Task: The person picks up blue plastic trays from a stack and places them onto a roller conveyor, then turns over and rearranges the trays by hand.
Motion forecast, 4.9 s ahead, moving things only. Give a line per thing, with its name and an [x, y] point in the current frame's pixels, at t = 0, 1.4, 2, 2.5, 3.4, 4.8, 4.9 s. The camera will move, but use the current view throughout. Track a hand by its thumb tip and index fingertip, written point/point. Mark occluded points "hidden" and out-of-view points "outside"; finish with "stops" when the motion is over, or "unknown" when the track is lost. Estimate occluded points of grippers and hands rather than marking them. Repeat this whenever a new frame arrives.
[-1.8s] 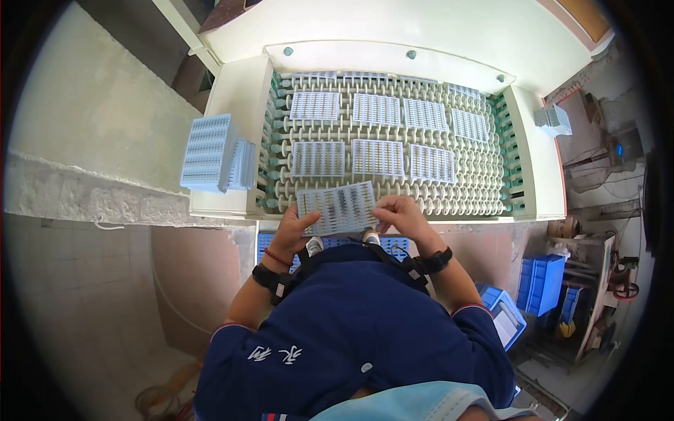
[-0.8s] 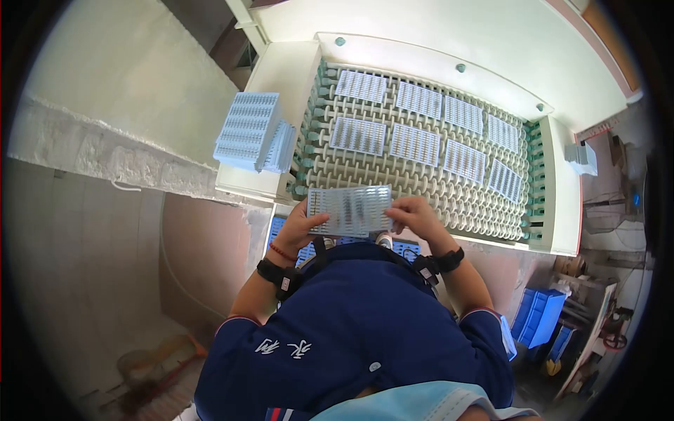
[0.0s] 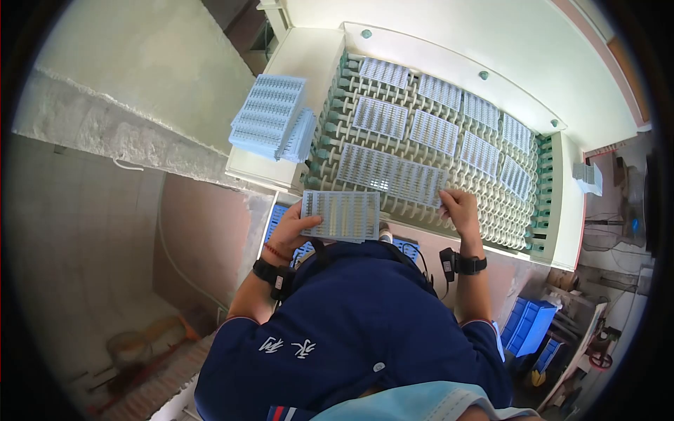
small stack of blue trays: [340, 216] [370, 208] [333, 217] [349, 207] [382, 208] hidden hidden
blue slotted tray: [416, 182] [439, 156] stops
blue slotted tray: hidden hidden [383, 186] [381, 126] stops
blue slotted tray: hidden hidden hidden [378, 209] [440, 142] stops
blue slotted tray: hidden hidden hidden hidden [426, 223] [531, 198] [531, 198]
left hand: [320, 217]/[328, 201] [351, 208]/[359, 193] [305, 219]/[319, 204] [335, 211]/[343, 196] [367, 206]/[376, 196] [353, 204]/[351, 171] [359, 223]/[368, 190]
right hand: [441, 194]/[439, 194] [436, 213]/[434, 208] [406, 197]/[405, 204] [403, 213]/[402, 217] [423, 227]/[420, 223] [444, 216]/[452, 204] [431, 220]/[439, 202]

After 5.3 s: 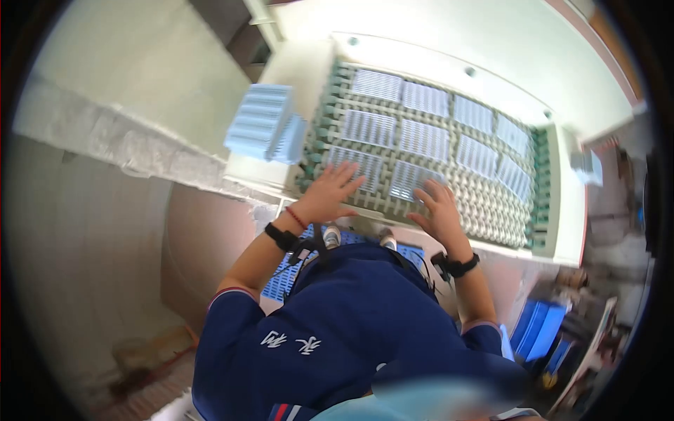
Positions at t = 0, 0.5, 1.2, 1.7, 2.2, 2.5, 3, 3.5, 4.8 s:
thick stack of blue trays: [259, 119] [259, 119] [262, 123] [332, 156] [381, 186] [385, 192] [394, 189] [375, 197] [336, 204]
blue slotted tray: [354, 163] [360, 136] stops
blue slotted tray: [417, 183] [440, 129] stops
blue slotted tray: hidden hidden hidden hidden hidden [446, 168] [473, 107] stops
blue slotted tray: hidden hidden hidden hidden hidden hidden hidden [522, 174] [513, 134]
right hand: [414, 215]/[419, 191] [361, 155]/[359, 132] [268, 93]/[279, 102] [367, 133]/[359, 140] [425, 191]/[423, 192] [475, 185]/[470, 185] [454, 192]/[452, 191] [532, 189]/[527, 193] [415, 186]/[413, 190]

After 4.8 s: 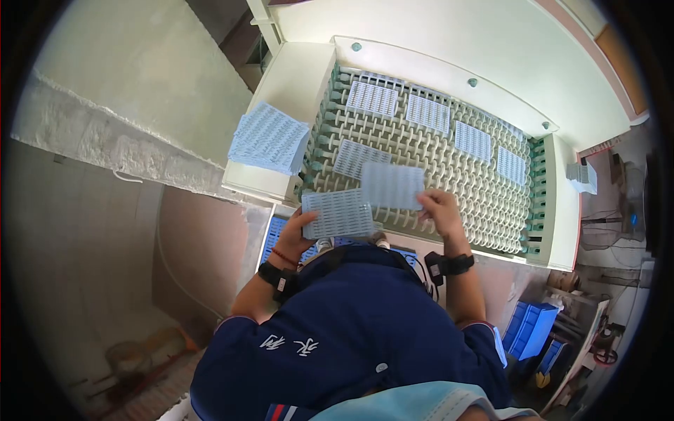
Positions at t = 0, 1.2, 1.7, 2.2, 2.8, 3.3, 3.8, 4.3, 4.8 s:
thick stack of blue trays: [337, 214] [346, 215] [352, 222] [317, 236] [333, 222] [351, 215] [338, 222] [340, 221] [325, 229]
blue slotted tray: [393, 185] [443, 146] stops
blue slotted tray: hidden [514, 193] [526, 155] stops
blue slotted tray: hidden hidden hidden [377, 189] [376, 159] stops
blue slotted tray: hidden hidden hidden hidden [417, 186] [439, 121] stops
blue slotted tray: hidden hidden hidden hidden hidden [453, 189] [479, 133] stops
blue slotted tray: hidden hidden hidden hidden hidden hidden [508, 201] [515, 154] [515, 154]
blue slotted tray: hidden hidden hidden hidden hidden hidden hidden [378, 220] [348, 197]
left hand: [315, 215]/[325, 202] [322, 215]/[335, 202] [330, 218]/[337, 205] [289, 236]/[306, 221] [310, 220]/[319, 208] [327, 211]/[341, 199] [316, 224]/[325, 209] [321, 222]/[329, 207] [301, 233]/[310, 216]
right hand: [418, 197]/[415, 201] [527, 208]/[525, 208] [408, 219]/[407, 218] [410, 188]/[406, 193] [438, 197]/[440, 196] [469, 202]/[463, 204] [520, 212]/[523, 210] [397, 220]/[396, 224] [382, 197]/[380, 206]

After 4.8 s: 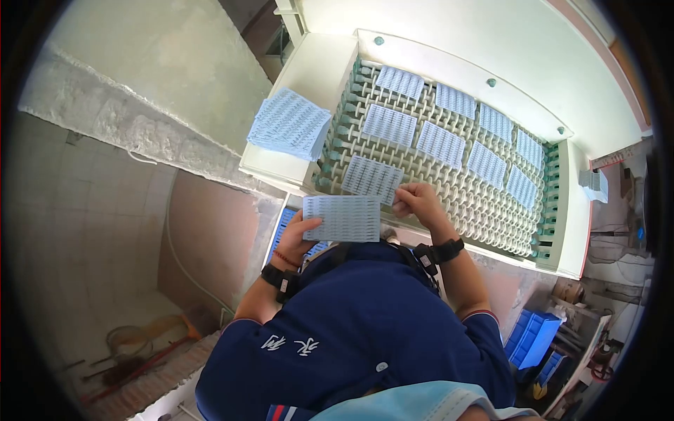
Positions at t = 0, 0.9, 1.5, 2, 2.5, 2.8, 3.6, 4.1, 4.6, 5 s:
thick stack of blue trays: [341, 218] [355, 213] [381, 203] [363, 212] [366, 206] [340, 211] [354, 203] [366, 203] [378, 200] [378, 202]
blue slotted tray: [372, 179] [402, 84] stops
blue slotted tray: hidden [481, 197] [498, 176] stops
blue slotted tray: hidden hidden [445, 207] [526, 206] [535, 153] stops
blue slotted tray: hidden hidden hidden hidden [392, 209] [419, 176] [403, 122] stops
blue slotted tray: hidden hidden hidden hidden hidden hidden [431, 180] [452, 137] stops
blue slotted tray: hidden hidden hidden hidden hidden hidden hidden [497, 198] [520, 177] [520, 177]
left hand: [317, 219]/[326, 204] [334, 211]/[341, 197] [364, 202]/[372, 189] [338, 211]/[350, 194] [345, 210]/[352, 193] [313, 214]/[328, 197] [331, 200]/[343, 189] [344, 205]/[351, 191] [358, 201]/[365, 187] [360, 204]/[367, 190]
right hand: [400, 189]/[397, 197] [496, 209]/[492, 210] [448, 220]/[443, 222] [531, 224]/[531, 226] [415, 222]/[412, 223] [441, 196]/[437, 201] [448, 201]/[446, 207] [494, 214]/[499, 211] [474, 211]/[469, 212] [432, 214]/[428, 213]

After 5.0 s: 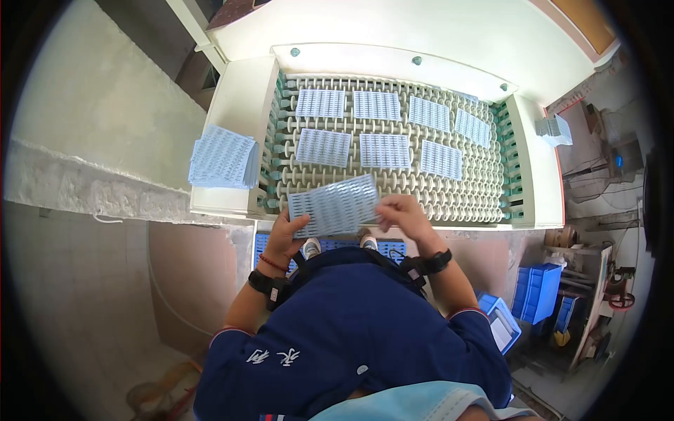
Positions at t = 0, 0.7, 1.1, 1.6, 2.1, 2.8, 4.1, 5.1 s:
thick stack of blue trays: [322, 210] [310, 218] [302, 225] [297, 227] [298, 217] [323, 209] [296, 229] [322, 210]
blue slotted tray: [345, 201] [463, 156] stops
blue slotted tray: hidden hidden [335, 195] [319, 92] stops
blue slotted tray: hidden hidden hidden hidden [368, 173] [375, 88] stops
blue slotted tray: hidden hidden hidden hidden hidden hidden [359, 182] [314, 119]
left hand: [305, 217]/[309, 201] [290, 227]/[292, 208] [283, 231]/[287, 213] [274, 237]/[276, 219] [279, 221]/[283, 209] [301, 210]/[307, 198] [272, 232]/[284, 217] [306, 215]/[311, 199]
right hand: [379, 208]/[376, 209] [440, 182]/[447, 176] [366, 205]/[365, 209] [343, 187]/[342, 189] [390, 182]/[390, 188] [373, 216]/[370, 211] [386, 193]/[385, 199] [371, 214]/[369, 209]

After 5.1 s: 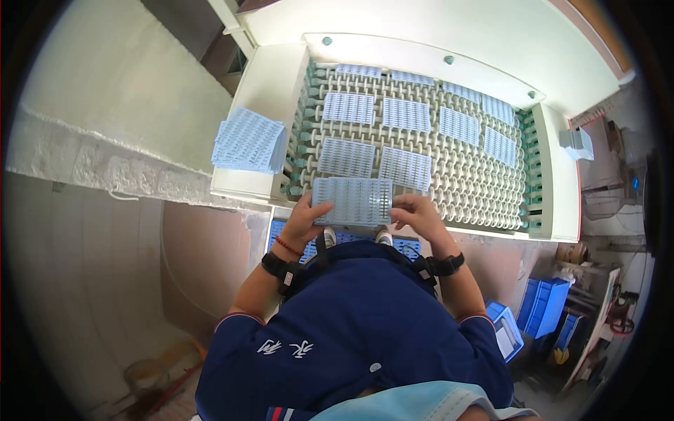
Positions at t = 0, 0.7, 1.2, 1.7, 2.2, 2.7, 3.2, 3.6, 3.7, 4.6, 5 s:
thick stack of blue trays: [347, 201] [353, 201] [355, 199] [341, 205] [341, 205] [321, 214] [320, 205] [325, 200] [327, 200] [360, 192] [340, 200]
blue slotted tray: [360, 201] [463, 166] [460, 141] stops
blue slotted tray: hidden hidden hidden [480, 164] [501, 152] stops
blue slotted tray: hidden hidden hidden hidden hidden [394, 161] [340, 147] stops
blue slotted tray: hidden hidden hidden hidden hidden hidden [324, 203] [396, 162] [406, 161] [408, 138] [408, 138]
blue slotted tray: hidden hidden hidden hidden hidden hidden hidden hidden hidden [462, 165] [514, 172]
left hand: [330, 205]/[336, 189] [332, 205]/[339, 190] [336, 204]/[341, 189] [314, 207]/[331, 193] [319, 212]/[324, 194] [292, 219]/[308, 202] [305, 213]/[309, 198] [304, 202]/[313, 190] [306, 203]/[314, 191] [344, 195]/[349, 182] [314, 200]/[323, 186]
right hand: [395, 209]/[393, 204] [460, 186]/[462, 184] [435, 198]/[431, 200] [499, 185]/[492, 187] [474, 183]/[480, 179] [414, 181]/[413, 188] [369, 188]/[367, 192] [426, 175]/[423, 181] [438, 174]/[436, 180] [484, 185]/[478, 187] [532, 194]/[528, 197]

